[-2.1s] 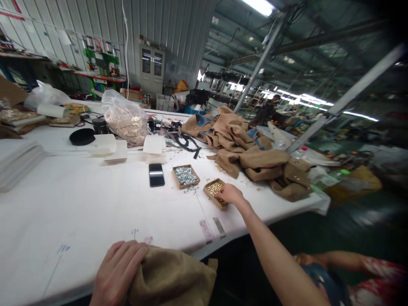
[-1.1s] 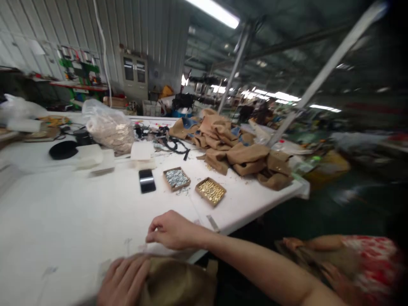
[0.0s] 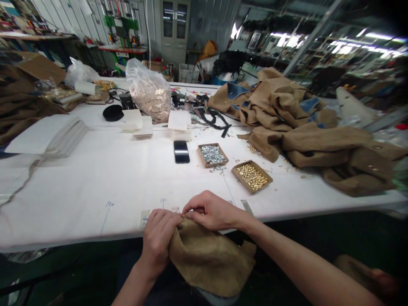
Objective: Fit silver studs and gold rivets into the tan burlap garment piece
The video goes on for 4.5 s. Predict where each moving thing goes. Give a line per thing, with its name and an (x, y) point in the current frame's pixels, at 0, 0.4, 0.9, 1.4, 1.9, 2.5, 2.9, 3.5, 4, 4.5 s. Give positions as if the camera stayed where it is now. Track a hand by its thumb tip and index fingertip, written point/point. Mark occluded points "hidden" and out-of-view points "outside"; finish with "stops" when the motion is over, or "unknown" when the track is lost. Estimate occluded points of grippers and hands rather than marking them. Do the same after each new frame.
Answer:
tan burlap garment piece with blue lining: (209, 259) (209, 258) (212, 258) (200, 235) (197, 225) (198, 219) (200, 225) (199, 224) (201, 222) hidden
left hand: (178, 224)/(184, 221) (178, 223)/(184, 221) (181, 221)/(184, 223) (173, 200)/(178, 183) (183, 188)/(182, 174) (192, 190)/(188, 175) (186, 201)/(180, 177) (184, 200)/(172, 180) (184, 204)/(169, 183) unknown
right hand: (190, 216)/(182, 219) (189, 216)/(183, 220) (189, 216)/(198, 226) (199, 183)/(206, 191) (245, 177)/(248, 178) (218, 158)/(221, 157) (221, 155)/(220, 157) (217, 158)/(217, 159) (217, 154)/(219, 158) (222, 156)/(219, 157)

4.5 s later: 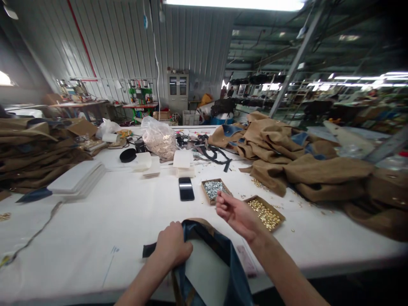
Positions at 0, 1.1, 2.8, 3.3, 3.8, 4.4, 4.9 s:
tan burlap garment piece with blue lining: hidden (205, 289) (202, 292) (203, 292) (203, 292) (199, 291) outside
silver stud: (219, 194) (192, 250) hidden hidden hidden hidden hidden
right hand: (221, 195)/(218, 196) (194, 255)/(192, 257) unknown

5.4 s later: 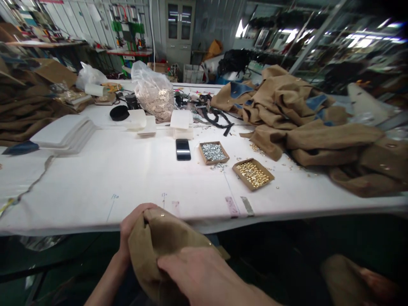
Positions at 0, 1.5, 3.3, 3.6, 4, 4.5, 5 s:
tan burlap garment piece with blue lining: (167, 245) (162, 270) (178, 243) (178, 244) (177, 245) (180, 262) (177, 262)
gold rivet: hidden hidden hidden hidden hidden (180, 203) (166, 213)
left hand: (145, 219)/(155, 212) (145, 237)/(150, 225) (152, 235)/(158, 222) unknown
right hand: (163, 305)/(164, 283) (169, 229)/(150, 226) (239, 158)/(239, 158) (250, 179)/(254, 179) (255, 179)/(255, 181) (184, 203)/(181, 203) (171, 215)/(163, 217)

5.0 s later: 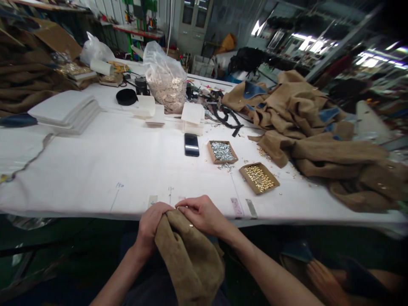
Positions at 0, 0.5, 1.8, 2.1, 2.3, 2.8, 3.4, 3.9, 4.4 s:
right hand: (182, 209)/(174, 211) (183, 212)/(171, 211) (186, 214)/(177, 210) (184, 213)/(176, 211) (183, 211)/(175, 213) (183, 212)/(176, 212) (184, 222)/(175, 214) (183, 213)/(175, 214) (183, 212)/(175, 213)

